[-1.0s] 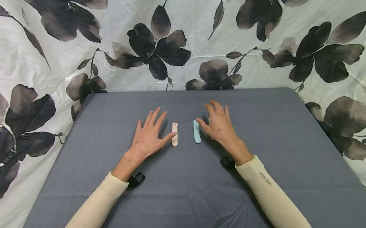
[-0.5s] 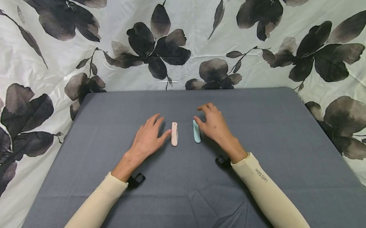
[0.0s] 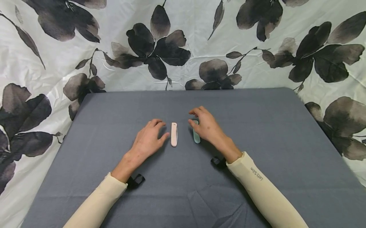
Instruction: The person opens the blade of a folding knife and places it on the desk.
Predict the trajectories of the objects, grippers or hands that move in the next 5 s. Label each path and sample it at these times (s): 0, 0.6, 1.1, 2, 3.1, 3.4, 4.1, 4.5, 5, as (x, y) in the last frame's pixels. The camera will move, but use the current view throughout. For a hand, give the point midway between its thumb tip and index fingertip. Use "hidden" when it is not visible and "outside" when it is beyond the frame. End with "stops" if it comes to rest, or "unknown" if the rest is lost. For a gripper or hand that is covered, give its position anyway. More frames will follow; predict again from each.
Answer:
pink folding knife: (174, 134) (174, 134) (174, 134) (173, 135) (172, 131) (171, 128) (169, 122) stops
left hand: (172, 129) (173, 132) (174, 134) (175, 138) (174, 137) (173, 135) (172, 128) (173, 126) (171, 123)
right hand: (193, 117) (185, 117) (180, 117) (175, 121) (176, 124) (174, 121) (175, 115) stops

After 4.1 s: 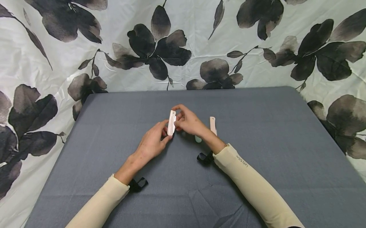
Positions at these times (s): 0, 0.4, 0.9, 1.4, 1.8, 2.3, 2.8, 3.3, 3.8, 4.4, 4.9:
left hand: (175, 129) (176, 127) (173, 124) (173, 124) (174, 126) (171, 123) stops

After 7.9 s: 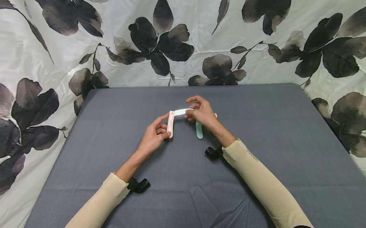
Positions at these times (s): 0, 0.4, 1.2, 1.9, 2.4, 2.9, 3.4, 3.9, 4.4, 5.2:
pink folding knife: (171, 120) (174, 119) (176, 114) (177, 115) (177, 113) (177, 115) (178, 118) stops
left hand: (175, 124) (177, 124) (180, 119) (182, 120) (182, 120) (181, 122) (182, 125) stops
right hand: (190, 106) (192, 102) (195, 98) (194, 99) (194, 98) (191, 97) (189, 100) stops

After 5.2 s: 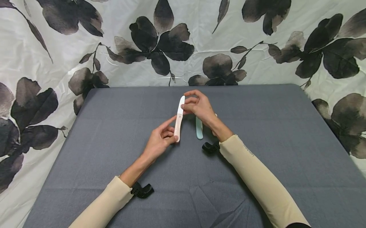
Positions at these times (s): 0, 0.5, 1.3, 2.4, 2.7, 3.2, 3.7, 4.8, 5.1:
pink folding knife: (179, 119) (176, 118) (170, 120) (165, 122) stops
left hand: (182, 127) (177, 129) (172, 133) (169, 135) (168, 136) (166, 137) (166, 139) (168, 133) (173, 130)
right hand: (186, 100) (183, 100) (177, 104) (172, 107) (171, 108) (171, 111) (171, 113) (172, 113) (179, 109)

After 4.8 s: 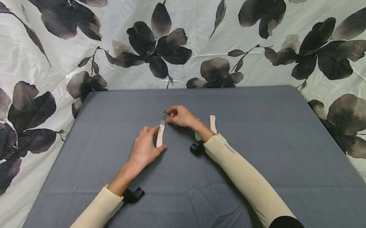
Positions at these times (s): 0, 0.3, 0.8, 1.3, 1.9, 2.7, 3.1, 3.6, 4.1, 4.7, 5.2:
light blue folding knife: (197, 136) (197, 136) (197, 136) (197, 136) (198, 132) (193, 129) (193, 129) (191, 127) (190, 125) (188, 125) (188, 119)
left hand: (167, 137) (173, 134) (185, 135) (190, 138) (196, 137) (197, 134) (196, 134) (194, 127) (193, 125) (191, 125) (190, 120)
right hand: (171, 116) (178, 113) (190, 114) (199, 120) (201, 122) (202, 122) (201, 121) (197, 113) (194, 112) stops

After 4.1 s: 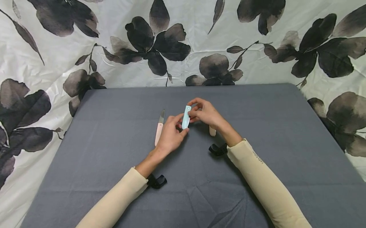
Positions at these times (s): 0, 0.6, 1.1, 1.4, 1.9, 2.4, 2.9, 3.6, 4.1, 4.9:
left hand: (191, 122) (190, 122) (188, 117) (187, 118) (186, 119) stops

